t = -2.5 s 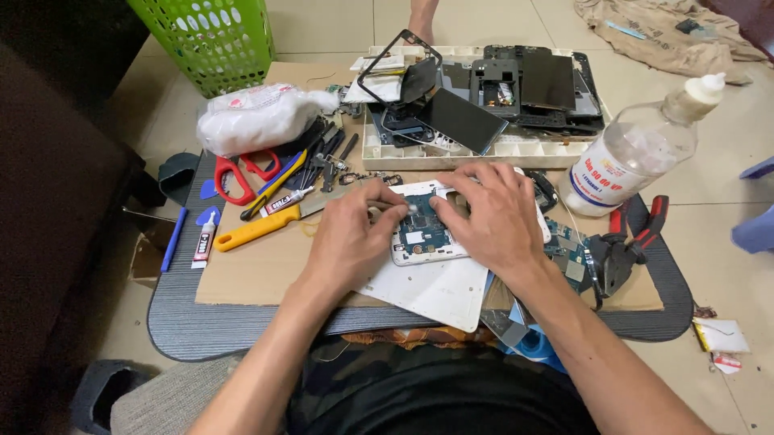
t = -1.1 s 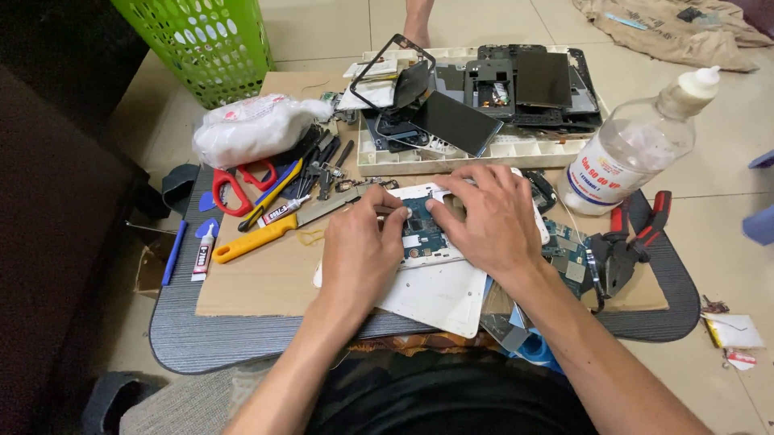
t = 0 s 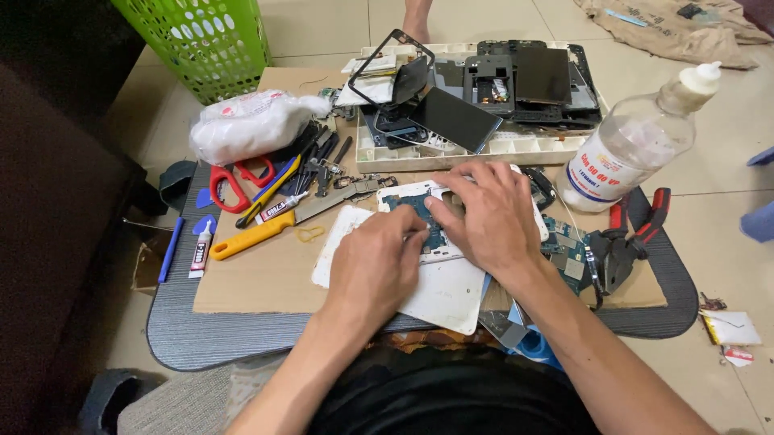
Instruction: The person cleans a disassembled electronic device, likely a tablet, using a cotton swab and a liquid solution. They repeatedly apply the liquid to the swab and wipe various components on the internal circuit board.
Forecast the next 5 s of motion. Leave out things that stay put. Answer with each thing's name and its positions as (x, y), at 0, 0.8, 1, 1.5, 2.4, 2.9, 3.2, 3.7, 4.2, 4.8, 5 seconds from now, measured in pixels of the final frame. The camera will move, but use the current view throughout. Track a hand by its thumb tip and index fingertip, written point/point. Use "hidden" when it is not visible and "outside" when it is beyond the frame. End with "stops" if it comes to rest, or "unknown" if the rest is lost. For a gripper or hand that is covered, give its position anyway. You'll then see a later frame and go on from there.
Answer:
metal tweezers: hidden hidden (403, 216) hidden hidden hidden (399, 225) (368, 199) (376, 210) (380, 211) (381, 215)
small cotton wad: hidden (424, 221) (423, 215) (423, 220) hidden hidden (422, 222) (407, 200) (417, 213) (422, 216) (421, 218)
left hand: (417, 236)/(421, 233) (417, 227)/(419, 228) (414, 217)/(414, 217) (417, 230)/(415, 227) (418, 225)/(423, 228) (414, 220)/(419, 223) (413, 226)/(415, 226) (388, 203)/(388, 200) (390, 202)/(391, 205) (408, 216)/(402, 209) (408, 221)/(404, 214)
right hand: (427, 198)/(433, 181) (427, 197)/(433, 183) (428, 196)/(432, 183) (427, 196)/(433, 182) (429, 198)/(433, 181) (428, 199)/(432, 183) (426, 195)/(434, 182) (437, 179)/(445, 164) (423, 228)/(418, 204) (431, 225)/(430, 220) (430, 226)/(428, 226)

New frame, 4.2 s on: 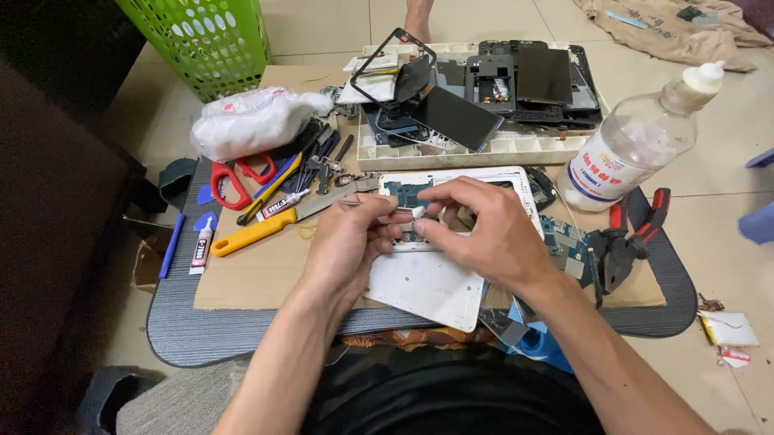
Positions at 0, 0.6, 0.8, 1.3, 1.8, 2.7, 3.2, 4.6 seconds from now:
metal tweezers: (377, 208) (382, 209) (383, 213) (380, 207) (384, 203) (390, 196) (386, 193) (390, 189)
small cotton wad: (418, 211) (423, 214) (423, 216) (419, 214) (419, 210) (419, 203) (415, 203) (418, 194)
left hand: (392, 200)/(393, 203) (410, 214)/(404, 208) (410, 219)/(406, 212) (401, 212)/(399, 207) (417, 217)/(421, 217) (407, 201)/(406, 199) (407, 201)/(401, 198) (411, 190)/(405, 184)
right hand: (424, 227)/(420, 203) (433, 224)/(432, 219) (432, 225)/(430, 224) (425, 222)/(425, 204) (407, 253)/(438, 183) (402, 250)/(435, 180) (390, 250)/(433, 186) (405, 251)/(430, 174)

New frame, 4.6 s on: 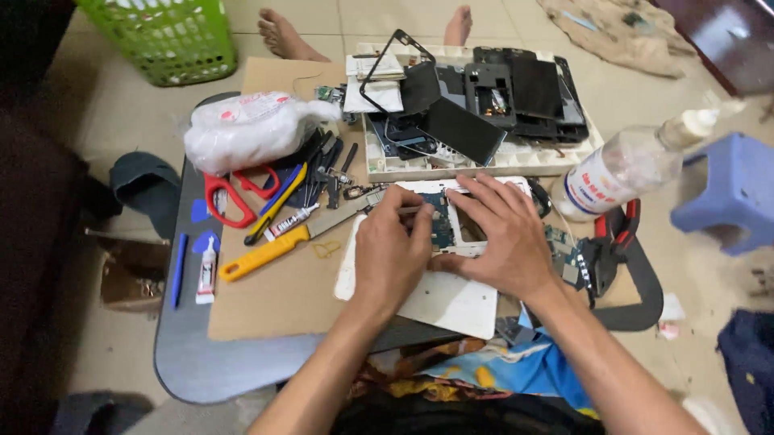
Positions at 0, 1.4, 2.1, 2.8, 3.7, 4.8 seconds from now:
metal tweezers: (409, 210) (407, 209) (407, 211) (408, 210) (421, 217) (427, 216)
left hand: (429, 212)/(422, 206) (427, 207)/(424, 204) (427, 208)/(430, 198) (429, 209)/(423, 203) (434, 222)/(433, 217) (438, 217)/(436, 215)
right hand: (422, 267)/(445, 194) (447, 229)/(457, 198) (448, 230)/(455, 198) (447, 228)/(456, 197) stops

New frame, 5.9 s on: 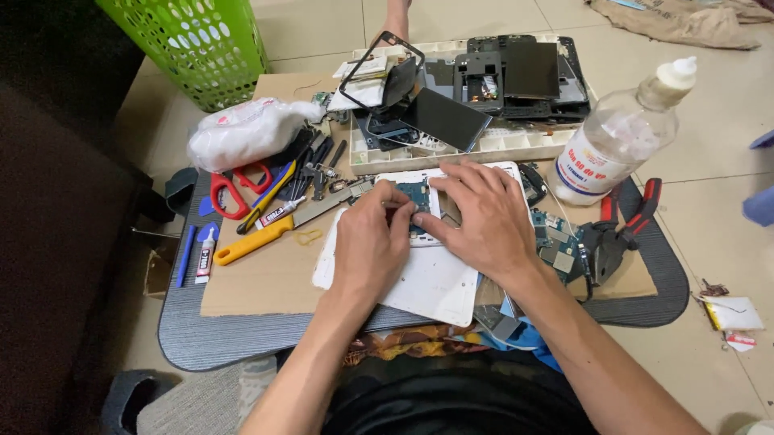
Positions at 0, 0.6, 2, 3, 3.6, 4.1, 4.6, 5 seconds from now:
small cotton wad: hidden (422, 210) (426, 203) (425, 205) (422, 211) (406, 208) (410, 207) (413, 207)
right hand: (413, 214)/(431, 183) (416, 221)/(429, 198) (431, 208)/(421, 196) (427, 209)/(423, 202) (427, 215)/(421, 207) (414, 226)/(420, 178) (401, 238)/(422, 182) (402, 239)/(422, 182)

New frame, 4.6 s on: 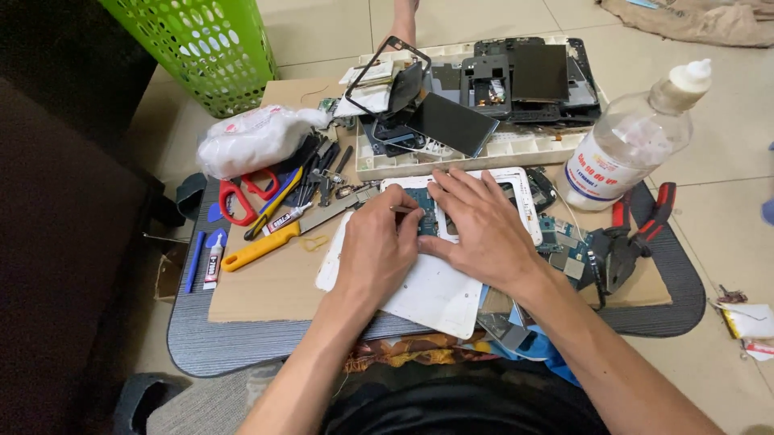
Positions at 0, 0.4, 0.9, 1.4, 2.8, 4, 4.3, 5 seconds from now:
metal tweezers: (403, 209) (404, 206) (406, 213) (397, 203) (406, 215) (403, 218) (402, 219) (384, 208)
small cotton wad: (418, 212) (421, 212) (425, 212) (423, 209) hidden hidden hidden (408, 200)
left hand: (416, 213)/(415, 210) (415, 210)/(415, 207) (418, 215)/(418, 214) (414, 211)/(410, 208) (416, 215)/(416, 214) (419, 217)/(417, 211) (414, 220)/(417, 216) (402, 208)/(398, 202)
right hand: (408, 244)/(429, 186) (410, 244)/(429, 186) (408, 241)/(431, 184) (405, 245)/(427, 186) (417, 229)/(430, 197) (414, 233)/(427, 197) (411, 235)/(427, 200) (425, 218)/(439, 185)

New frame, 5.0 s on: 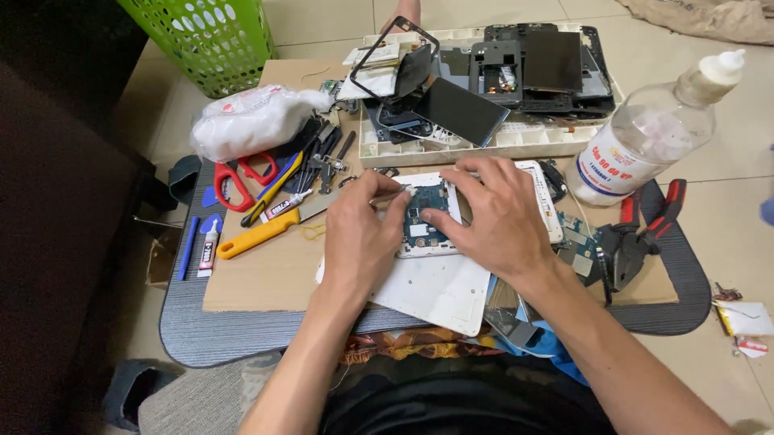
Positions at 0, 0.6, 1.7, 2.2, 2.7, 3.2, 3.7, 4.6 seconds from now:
metal tweezers: (385, 198) (391, 196) hidden (410, 203) (361, 205) (367, 216) (372, 216) (380, 217)
left hand: (403, 198)/(399, 192) (402, 193)/(406, 194) (412, 206)/(416, 204) (416, 207)/(424, 204) (385, 205)/(376, 197) (386, 206)/(393, 205) (423, 227)/(405, 210) (291, 181)/(283, 181)
right hand: (427, 209)/(441, 175) (416, 213)/(438, 179) (417, 215)/(437, 179) (415, 217)/(434, 180) (429, 196)/(436, 172) (437, 182)/(441, 181) (454, 176)/(446, 174) (451, 183)/(437, 176)

